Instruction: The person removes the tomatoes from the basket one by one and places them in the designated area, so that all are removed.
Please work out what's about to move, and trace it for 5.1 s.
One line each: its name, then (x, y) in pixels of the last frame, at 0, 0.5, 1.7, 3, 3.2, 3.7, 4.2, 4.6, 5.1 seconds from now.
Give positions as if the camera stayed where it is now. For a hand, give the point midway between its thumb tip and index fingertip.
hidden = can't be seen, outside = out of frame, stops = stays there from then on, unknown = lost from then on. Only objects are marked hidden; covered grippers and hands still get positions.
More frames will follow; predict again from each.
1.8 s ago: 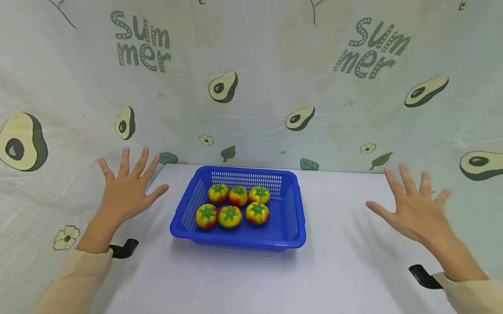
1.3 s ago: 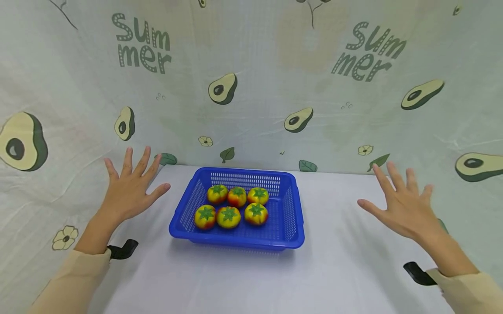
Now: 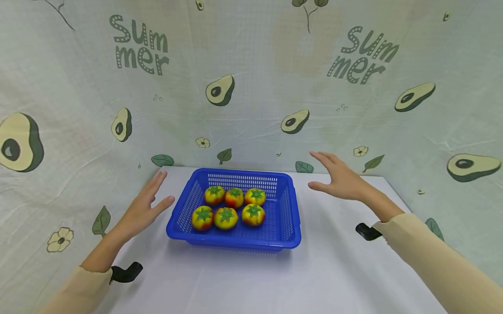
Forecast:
yellow-red tomato: (253, 215) (253, 215) (253, 215) (253, 215) (252, 214) (251, 216) (251, 216) (253, 205) (269, 186)
left hand: (167, 186) (173, 195) (183, 214) stops
right hand: (313, 169) (295, 168) (263, 190) (249, 211) (249, 214) (248, 220) (248, 220) (251, 208) (267, 187)

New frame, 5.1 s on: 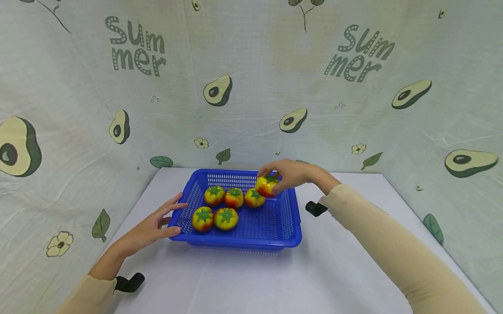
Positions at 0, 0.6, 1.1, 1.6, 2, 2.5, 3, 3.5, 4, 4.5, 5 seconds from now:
yellow-red tomato: (268, 186) (298, 170) (313, 169) (316, 174) (313, 182) (312, 188) (311, 192) stops
right hand: (266, 186) (296, 170) (313, 169) (315, 174) (314, 182) (312, 190) (311, 193) (312, 193) (311, 184) (302, 171) (280, 170)

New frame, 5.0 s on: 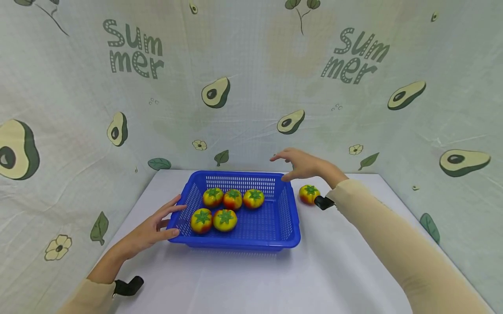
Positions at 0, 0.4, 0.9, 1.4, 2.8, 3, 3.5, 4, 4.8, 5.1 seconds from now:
yellow-red tomato: (253, 199) (253, 199) (253, 199) (253, 199) (253, 200) (253, 200) (253, 200) (260, 189) (295, 170) (307, 171)
right hand: (278, 171) (261, 181) (256, 190) (252, 197) (250, 203) (251, 202) (251, 203) (258, 190) (295, 172) (307, 172)

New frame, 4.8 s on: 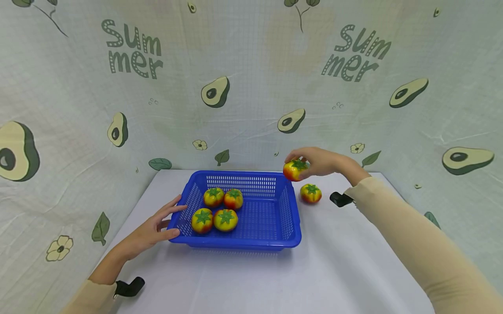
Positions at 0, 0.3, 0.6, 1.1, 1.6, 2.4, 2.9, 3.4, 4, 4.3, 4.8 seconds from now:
yellow-red tomato: (296, 170) (308, 170) (323, 172) (336, 178) (340, 184) (337, 191) stops
right hand: (295, 171) (308, 171) (322, 174) (335, 180) (341, 186) (337, 193) stops

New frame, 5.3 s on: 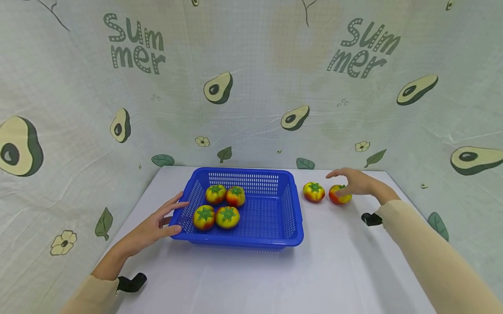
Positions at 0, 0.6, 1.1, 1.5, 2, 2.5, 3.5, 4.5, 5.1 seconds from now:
yellow-red tomato: (236, 196) (236, 196) (236, 196) (236, 196) (236, 196) (236, 196) (235, 196) (238, 194) (251, 183)
right hand: (334, 188) (319, 177) (295, 172) (276, 172) (254, 178) (242, 187) (233, 199) (236, 199) (248, 188)

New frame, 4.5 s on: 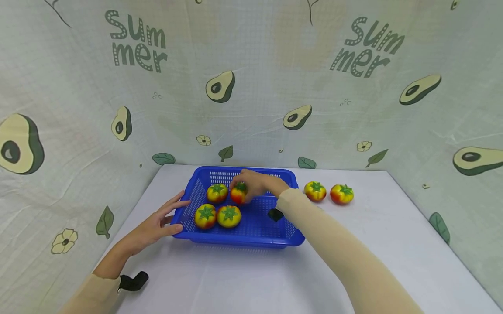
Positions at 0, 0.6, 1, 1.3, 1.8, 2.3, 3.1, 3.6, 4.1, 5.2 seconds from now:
yellow-red tomato: (240, 194) (254, 182) (267, 178) (281, 172) (307, 170) (329, 171) (356, 175) (367, 180) (370, 187) (368, 194)
right hand: (238, 198) (250, 187) (264, 182) (280, 177) (308, 173) (331, 175) (358, 178) (369, 183) (372, 190) (371, 197)

